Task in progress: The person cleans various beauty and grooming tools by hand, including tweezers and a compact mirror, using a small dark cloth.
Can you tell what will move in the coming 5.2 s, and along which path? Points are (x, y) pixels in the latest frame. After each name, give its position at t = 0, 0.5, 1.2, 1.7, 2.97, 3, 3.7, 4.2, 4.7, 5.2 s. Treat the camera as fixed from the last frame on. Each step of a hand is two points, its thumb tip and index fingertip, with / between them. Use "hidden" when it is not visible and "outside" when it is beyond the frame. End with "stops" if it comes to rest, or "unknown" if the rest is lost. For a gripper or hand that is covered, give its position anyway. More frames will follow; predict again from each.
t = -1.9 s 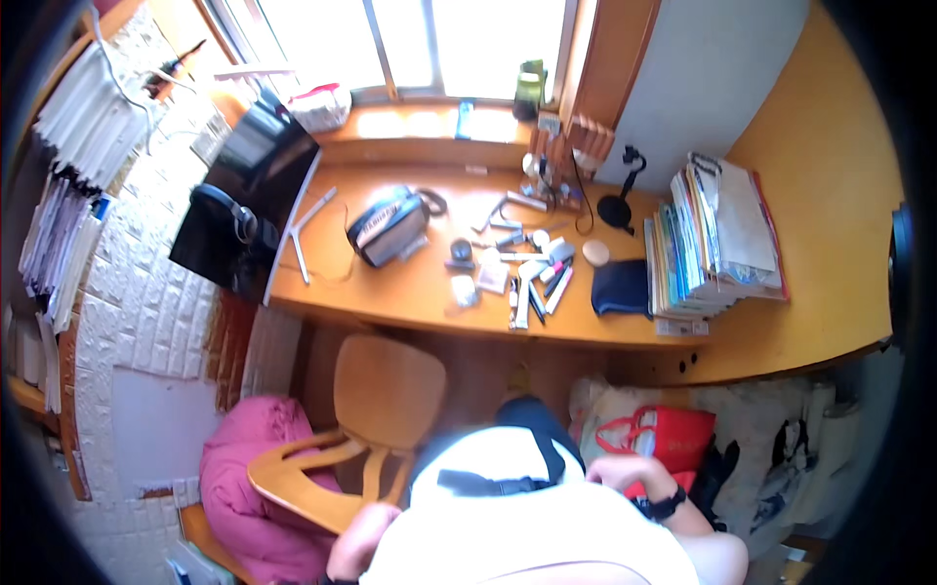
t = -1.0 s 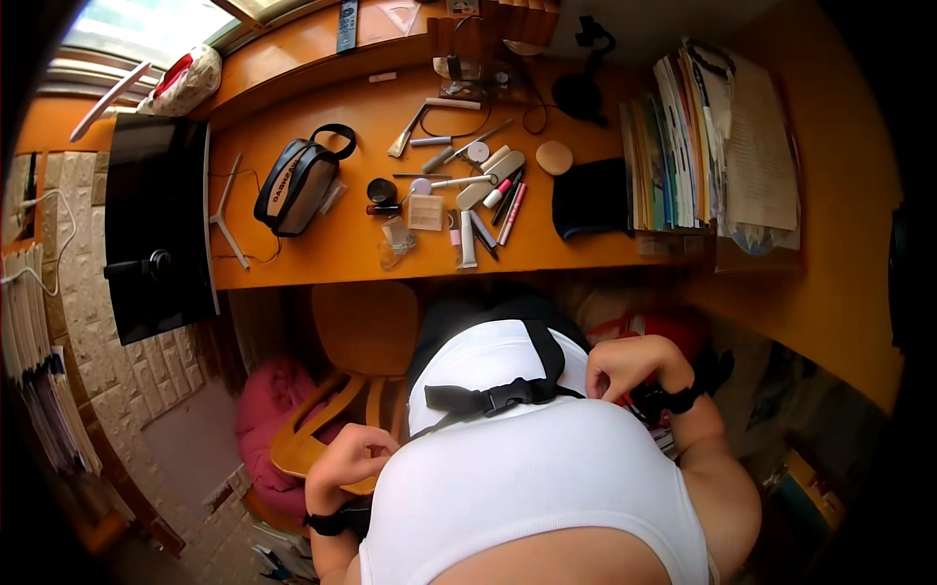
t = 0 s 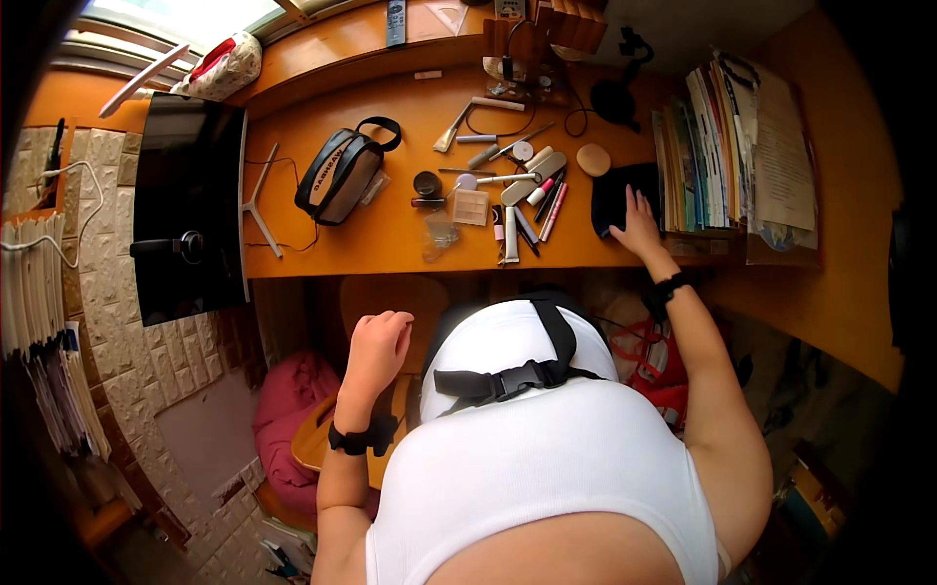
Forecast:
dark navy cloth: (622, 199) (625, 220) (548, 252) (530, 235) (523, 230) (521, 224) (527, 218) (616, 251) (663, 264) (662, 270)
left hand: (407, 328)/(410, 320) (394, 308)/(402, 301) (535, 258)/(538, 243) (520, 262)/(507, 235) (454, 253)/(454, 246) (464, 252)/(464, 243) (519, 260)/(519, 239) (494, 236)/(493, 209) (467, 211)/(480, 186) (470, 228)/(468, 201)
right hand: (614, 225)/(623, 186) (639, 215)/(640, 209) (570, 268)/(564, 240) (552, 255)/(543, 239) (588, 205)/(587, 211) (574, 212)/(574, 213) (562, 244)/(567, 177) (618, 256)/(603, 228) (678, 264)/(666, 232) (676, 271)/(667, 239)

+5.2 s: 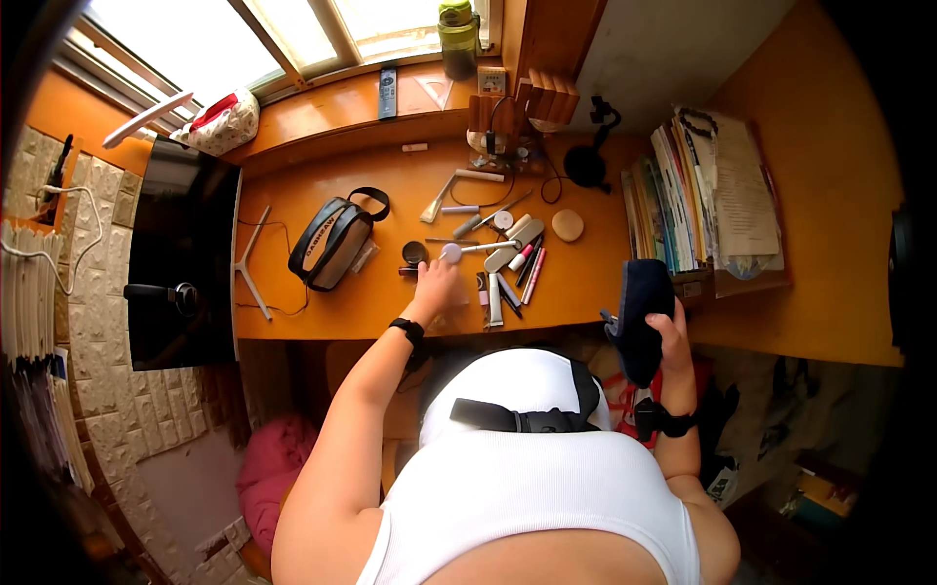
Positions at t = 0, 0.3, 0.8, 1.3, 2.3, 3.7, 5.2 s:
dark navy cloth: (641, 316) (640, 312) (669, 316) (475, 299) (521, 302) (531, 284) (480, 289)
square beige eyeshadow palette with clear lid: (454, 290) (454, 286) (378, 307) (393, 321) (416, 302) (436, 264) (465, 255)
left hand: (457, 294)/(455, 268) (457, 284)/(455, 268) (394, 309)/(384, 290) (356, 273)/(418, 243) (391, 266)/(436, 251) (410, 246)/(452, 234) (431, 246)/(474, 240)
right hand: (654, 315)/(644, 287) (648, 315)/(636, 285) (683, 292)/(675, 259) (478, 303)/(466, 280) (454, 327)/(440, 308) (461, 299)/(454, 282) (466, 296)/(470, 285)

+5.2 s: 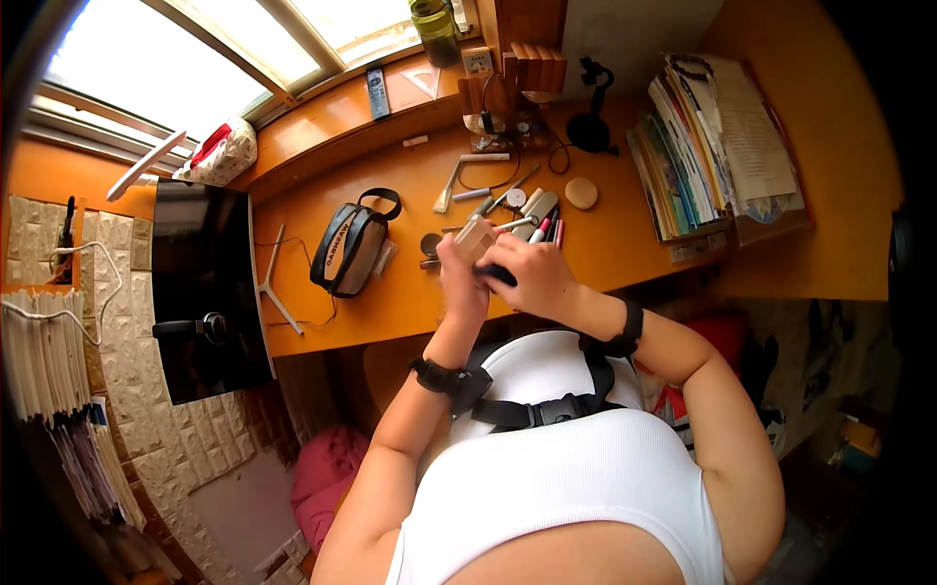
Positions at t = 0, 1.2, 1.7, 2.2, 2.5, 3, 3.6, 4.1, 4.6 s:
dark navy cloth: (499, 273) (498, 254) (491, 280) (490, 294) (540, 254) (591, 258) (533, 263) (522, 243) (515, 257)
square beige eyeshadow palette with clear lid: (474, 241) (468, 247) (473, 248) (466, 255) (453, 272) (476, 290) (493, 270) (498, 258) (483, 249)
left hand: (445, 238)/(486, 225) (441, 241)/(476, 229) (446, 243)/(477, 234) (437, 246)/(474, 234) (411, 249)/(463, 242) (474, 264)/(481, 272) (451, 239)/(500, 226) (454, 239)/(496, 214) (447, 237)/(486, 208)
right hand: (486, 283)/(489, 271) (487, 268)/(488, 255) (478, 284)/(477, 271) (484, 285)/(482, 273) (528, 249)/(528, 238) (585, 251)/(581, 235) (521, 265)/(517, 246) (506, 252)/(506, 239) (499, 265)/(496, 251)

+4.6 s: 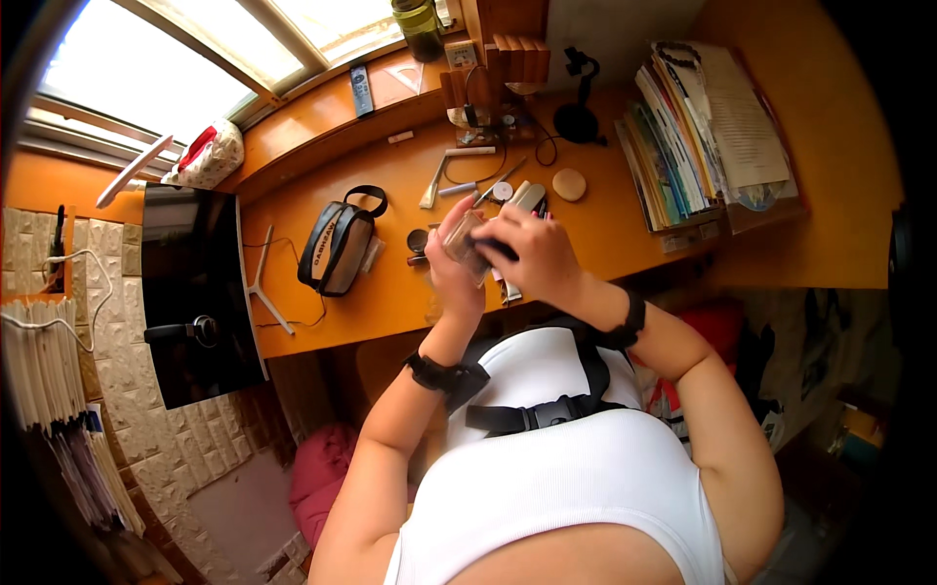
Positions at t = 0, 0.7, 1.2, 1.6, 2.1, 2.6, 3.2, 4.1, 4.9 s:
dark navy cloth: (499, 249) (483, 271) (487, 261) (526, 241) (498, 261) (514, 246) (498, 234) (512, 245) (566, 260)
square beige eyeshadow palette with clear lid: (467, 241) (466, 245) (453, 247) (446, 246) (470, 248) (479, 260) (476, 246) (456, 244) (513, 278)
left hand: (429, 230)/(469, 200) (441, 234)/(479, 212) (419, 237)/(448, 207) (387, 226)/(438, 207) (446, 218)/(475, 225) (446, 235)/(486, 228) (442, 237)/(469, 204) (411, 232)/(454, 205) (484, 238)/(524, 248)
right hand: (483, 257)/(479, 243) (474, 259)/(471, 247) (477, 263)/(474, 250) (507, 236)/(509, 225) (473, 281)/(483, 249) (505, 252)/(500, 232) (482, 238)/(486, 225) (493, 259)/(495, 246) (552, 252)/(556, 229)

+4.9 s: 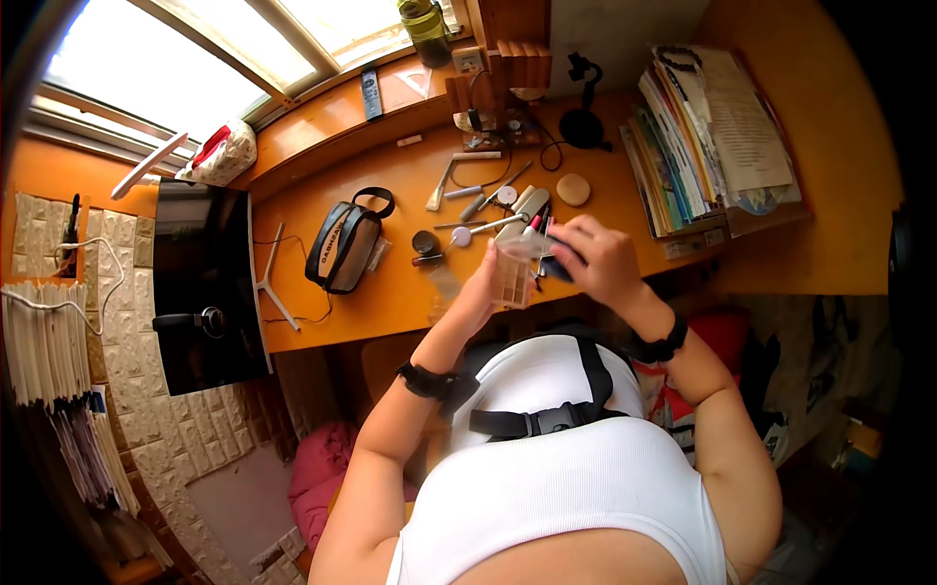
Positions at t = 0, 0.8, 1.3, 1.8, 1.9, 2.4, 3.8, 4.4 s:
dark navy cloth: (564, 260) (553, 244) (556, 229) (550, 248) (563, 231) (543, 248) (540, 259) (545, 265)
square beige eyeshadow palette with clear lid: (512, 278) (519, 289) (520, 280) (519, 278) (522, 278) (520, 280) (496, 292) (496, 291)
left hand: (484, 238)/(525, 249) (506, 248)/(541, 249) (508, 238)/(543, 239) (513, 237)/(544, 244) (515, 236)/(550, 252) (516, 239)/(548, 248) (490, 257)/(520, 253) (488, 254)/(522, 251)
right hand: (550, 253)/(554, 230) (549, 256)/(540, 242) (548, 248)/(538, 234) (544, 255)/(537, 241) (552, 243)/(545, 229) (539, 244)/(537, 230) (546, 264)/(530, 259) (540, 273)/(532, 263)

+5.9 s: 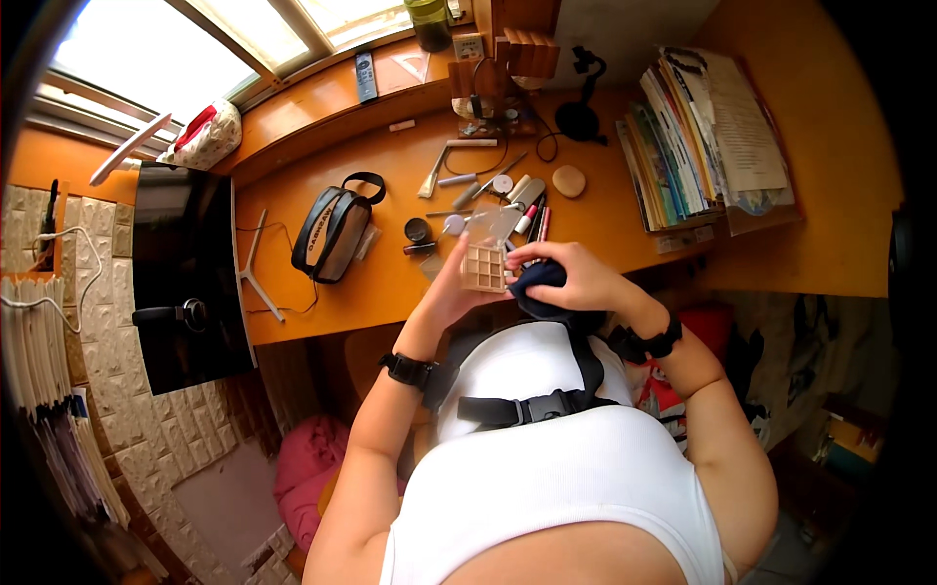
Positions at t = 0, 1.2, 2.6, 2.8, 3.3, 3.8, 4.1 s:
dark navy cloth: (540, 287) (561, 251) (501, 231) (500, 235) (506, 233) (487, 265) (529, 226)
square beige eyeshadow palette with clear lid: (485, 266) (483, 254) (480, 230) (477, 226) (478, 233) (469, 228) (468, 235)
left hand: (461, 235)/(499, 241) (482, 254)/(496, 229) (499, 248)/(497, 221) (496, 247)/(488, 209) (449, 219)/(482, 197) (429, 224)/(467, 201) (475, 247)/(465, 215)
right hand: (533, 290)/(516, 258) (551, 246)/(545, 224) (492, 237)/(490, 221) (495, 232)/(496, 216) (492, 238)/(494, 225) (484, 261)/(483, 247) (516, 223)/(512, 213)

